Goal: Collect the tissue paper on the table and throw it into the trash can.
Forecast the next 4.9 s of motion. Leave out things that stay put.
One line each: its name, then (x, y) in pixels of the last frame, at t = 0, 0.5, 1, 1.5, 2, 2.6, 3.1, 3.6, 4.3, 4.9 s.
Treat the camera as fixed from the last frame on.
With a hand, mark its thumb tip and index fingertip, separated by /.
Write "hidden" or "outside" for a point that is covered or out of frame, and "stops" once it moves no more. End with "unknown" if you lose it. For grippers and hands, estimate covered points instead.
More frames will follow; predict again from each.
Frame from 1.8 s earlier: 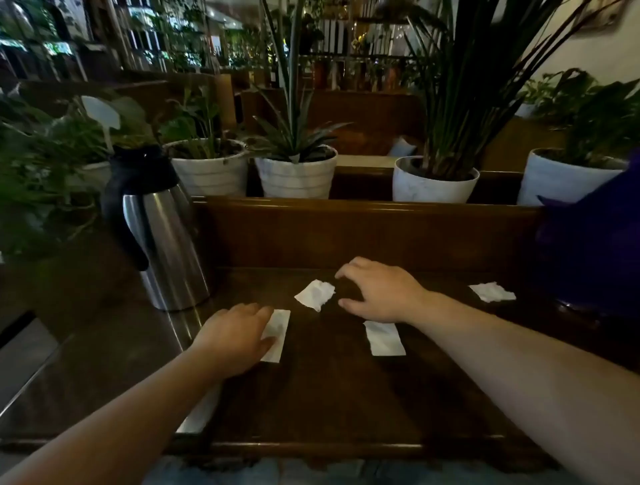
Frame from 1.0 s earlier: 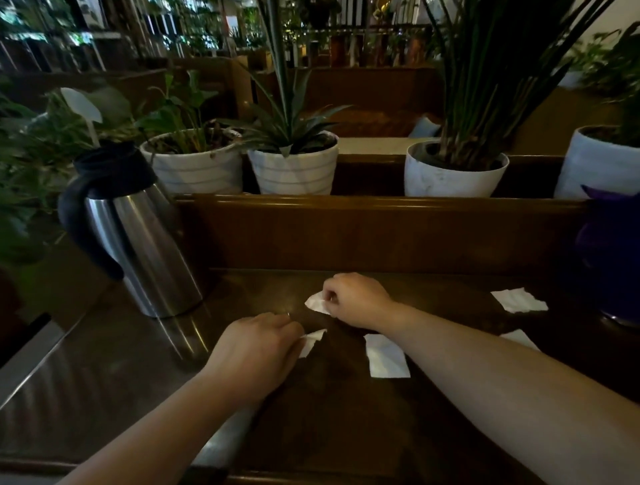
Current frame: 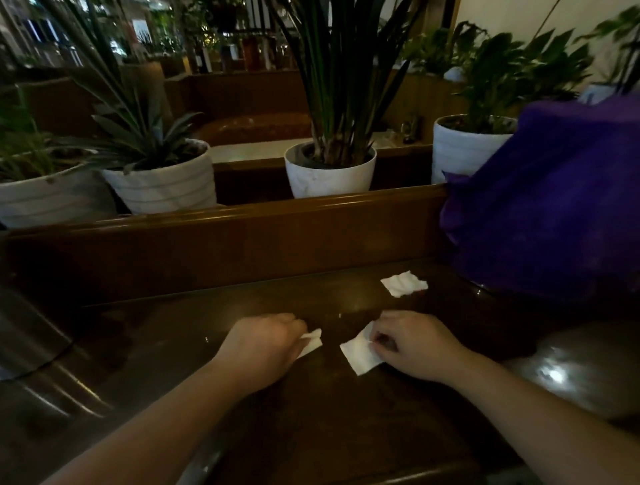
folded white tissue: (311, 341) (335, 324) (349, 326) (369, 342) (463, 465) outside outside outside hidden hidden
square white tissue: (362, 351) (396, 306) (415, 296) (428, 315) outside outside outside outside hidden hidden
left hand: (313, 334)/(315, 324) (336, 316)/(336, 310) (349, 320)/(348, 319) (371, 333)/(367, 330) (471, 452)/(466, 442) outside outside outside outside outside
right hand: (365, 345)/(365, 340) (386, 300)/(388, 301) (397, 285)/(403, 283) (407, 295)/(409, 293) (552, 462)/(569, 480) outside outside outside outside outside

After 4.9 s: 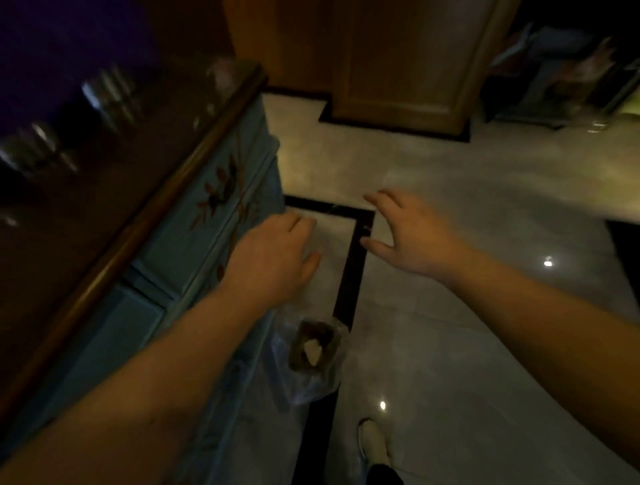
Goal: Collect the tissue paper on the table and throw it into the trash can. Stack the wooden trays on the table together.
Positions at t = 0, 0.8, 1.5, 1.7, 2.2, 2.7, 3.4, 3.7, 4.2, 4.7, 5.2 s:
left hand: (320, 249)/(308, 222) outside unknown
right hand: (361, 238)/(366, 190) outside unknown

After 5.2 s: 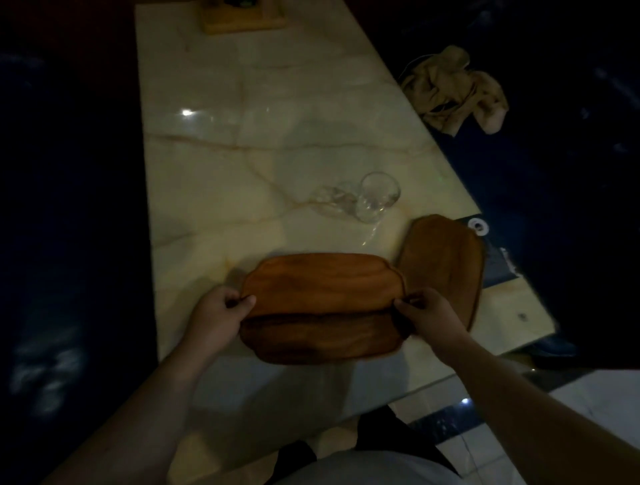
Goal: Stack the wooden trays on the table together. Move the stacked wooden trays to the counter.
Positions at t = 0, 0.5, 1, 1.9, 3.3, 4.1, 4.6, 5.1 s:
wooden tray with dark stripe: (323, 308) (423, 293) (430, 282) (431, 278) (396, 281) outside hidden hidden
left hand: (252, 299)/(243, 303) (362, 293)/(357, 299) (403, 321)/(395, 319) (423, 331)/(421, 339) (337, 293)/(330, 300) unknown
right hand: (393, 302)/(400, 303) (486, 271)/(488, 270) (481, 238)/(473, 228) (461, 222)/(450, 218) (452, 247)/(438, 240) outside unknown

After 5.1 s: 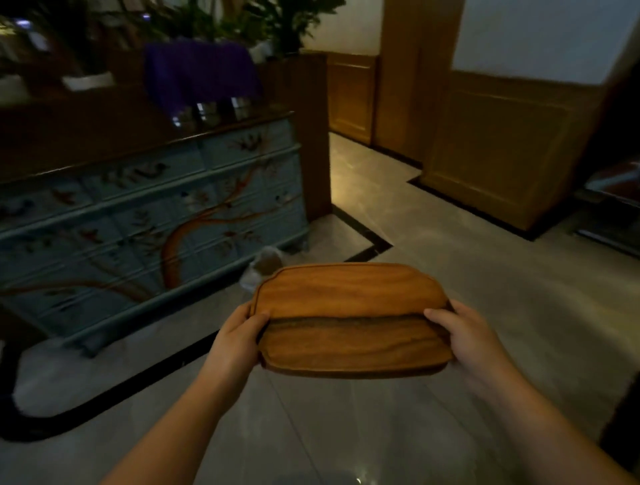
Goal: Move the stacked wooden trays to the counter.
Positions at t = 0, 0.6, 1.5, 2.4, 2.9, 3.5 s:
wooden tray with dark stripe: (352, 319) (202, 227) (144, 145) (104, 127) (105, 128) (111, 132)
plain brown wooden tray: hidden (213, 261) (153, 163) (109, 141) (110, 141) (117, 146)
left hand: (265, 304)/(275, 303) (126, 238)/(122, 227) (91, 146)/(100, 138) (62, 126)/(68, 125) (71, 131)/(71, 136) (78, 135)/(76, 139)
right hand: (423, 305)/(415, 300) (255, 202)/(250, 200) (181, 134)/(177, 135) (130, 118)/(135, 122) (128, 119)/(133, 121) (133, 122)/(144, 125)

